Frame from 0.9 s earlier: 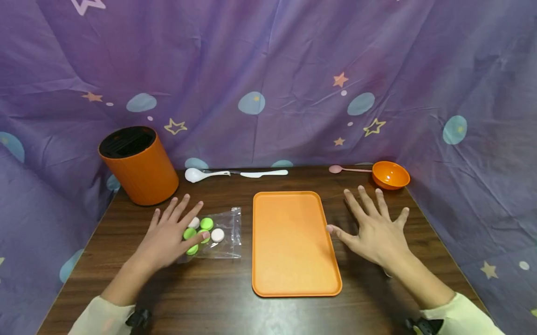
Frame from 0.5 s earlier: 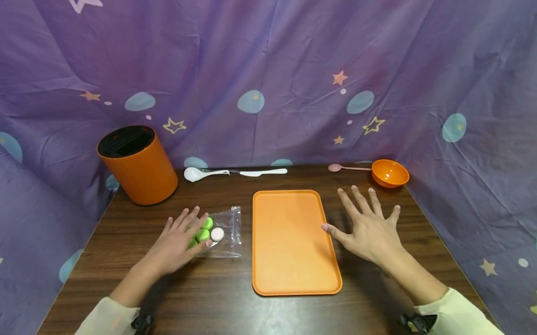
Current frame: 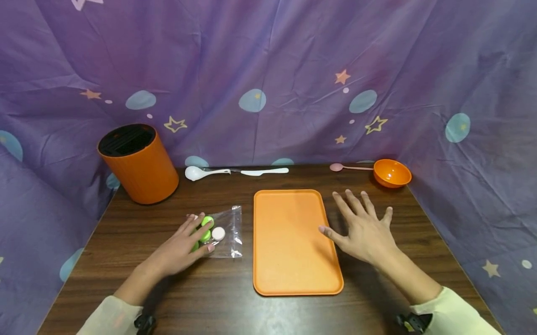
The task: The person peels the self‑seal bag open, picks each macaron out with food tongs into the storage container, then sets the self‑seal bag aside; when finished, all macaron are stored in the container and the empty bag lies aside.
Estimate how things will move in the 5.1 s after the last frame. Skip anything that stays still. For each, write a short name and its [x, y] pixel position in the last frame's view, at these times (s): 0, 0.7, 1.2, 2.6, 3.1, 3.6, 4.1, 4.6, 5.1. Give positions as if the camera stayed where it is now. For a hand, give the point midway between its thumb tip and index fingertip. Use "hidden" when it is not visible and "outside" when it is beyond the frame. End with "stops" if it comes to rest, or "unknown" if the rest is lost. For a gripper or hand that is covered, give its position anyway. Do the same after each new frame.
right hand: [332, 207] [300, 210] [267, 211] [242, 210] [249, 210] [243, 217] [248, 220] [244, 224] [245, 226]

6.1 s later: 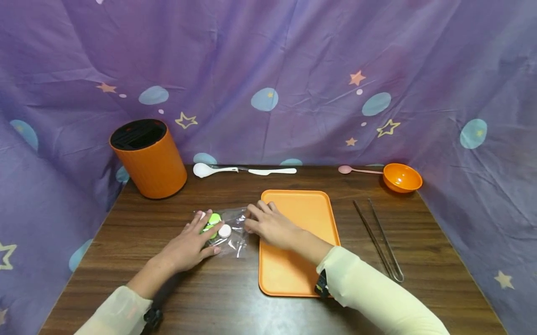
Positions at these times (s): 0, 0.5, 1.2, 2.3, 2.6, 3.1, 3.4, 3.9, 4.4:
left hand: [231, 232] [231, 232] [231, 233] [220, 224] [214, 228] [210, 228] [209, 229] unknown
right hand: [257, 228] [256, 233] [261, 240] [253, 226] [253, 225] [263, 227] [282, 225] [315, 227] [349, 231]

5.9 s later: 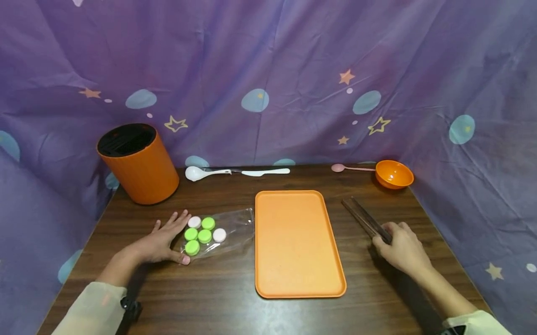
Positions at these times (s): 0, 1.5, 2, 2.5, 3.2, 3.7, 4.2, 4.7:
metal food tongs: [372, 226] [280, 227] [255, 231] [252, 233] [255, 231] [276, 226] [302, 213] [304, 209]
pale pink macaron: [219, 235] [219, 235] [219, 235] [219, 235] [221, 232] [239, 223] [266, 205] [269, 200]
right hand: [382, 230] [291, 227] [274, 231] [270, 233] [272, 232] [291, 225] [315, 217] [315, 212]

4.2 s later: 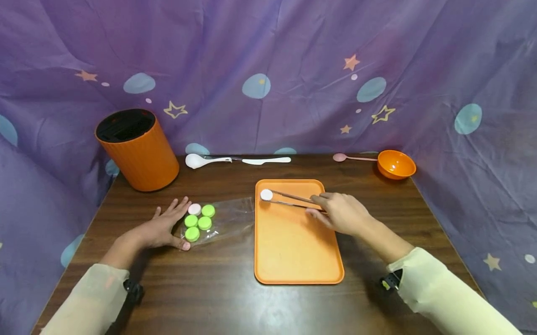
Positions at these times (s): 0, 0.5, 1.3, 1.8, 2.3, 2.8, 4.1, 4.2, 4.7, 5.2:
metal food tongs: [303, 203] [305, 199] [304, 198] [292, 207] [271, 217] [246, 220] [253, 218] [256, 218] [277, 212] [299, 205]
green macaron: [205, 223] [205, 223] [205, 223] [205, 223] [205, 223] [205, 223] [213, 220] [216, 218] [238, 211] [261, 200]
right hand: [316, 207] [315, 202] [314, 201] [303, 209] [282, 217] [266, 223] [269, 220] [272, 218] [292, 214] [314, 208]

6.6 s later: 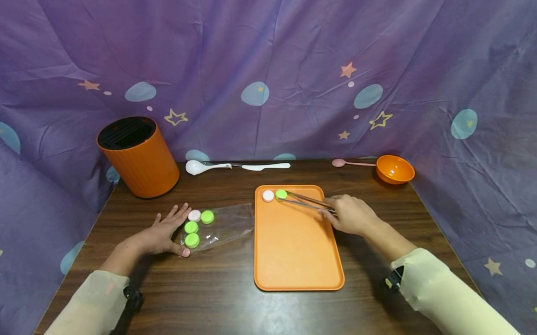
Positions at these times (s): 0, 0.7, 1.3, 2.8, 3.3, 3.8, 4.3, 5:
metal food tongs: [317, 205] [299, 209] [281, 221] [242, 219] [248, 219] [258, 220] [270, 219] [289, 216]
green macaron: [207, 217] [207, 217] [207, 217] [207, 216] [211, 217] [221, 217] [231, 217] [250, 212]
right hand: [328, 207] [311, 213] [293, 222] [259, 222] [261, 219] [272, 221] [284, 221] [306, 220]

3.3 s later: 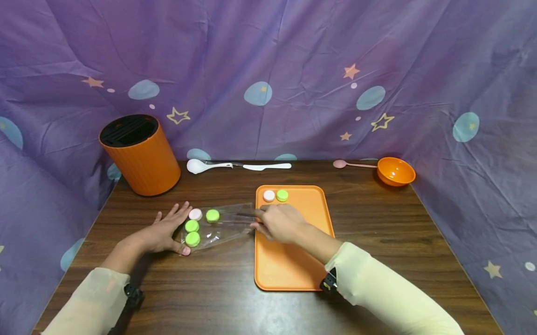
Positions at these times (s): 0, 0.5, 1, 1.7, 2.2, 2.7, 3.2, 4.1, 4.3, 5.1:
metal food tongs: [249, 219] [259, 220] [271, 219] [290, 217] [321, 205] [331, 203] [330, 204] [323, 202] [311, 204] [271, 224]
green macaron: [212, 216] [222, 216] [232, 216] [251, 211] [286, 195] [296, 193] stops
right hand: [262, 219] [273, 221] [285, 221] [307, 220] [333, 207] [342, 207] [340, 207] [335, 204] [326, 209] [288, 225]

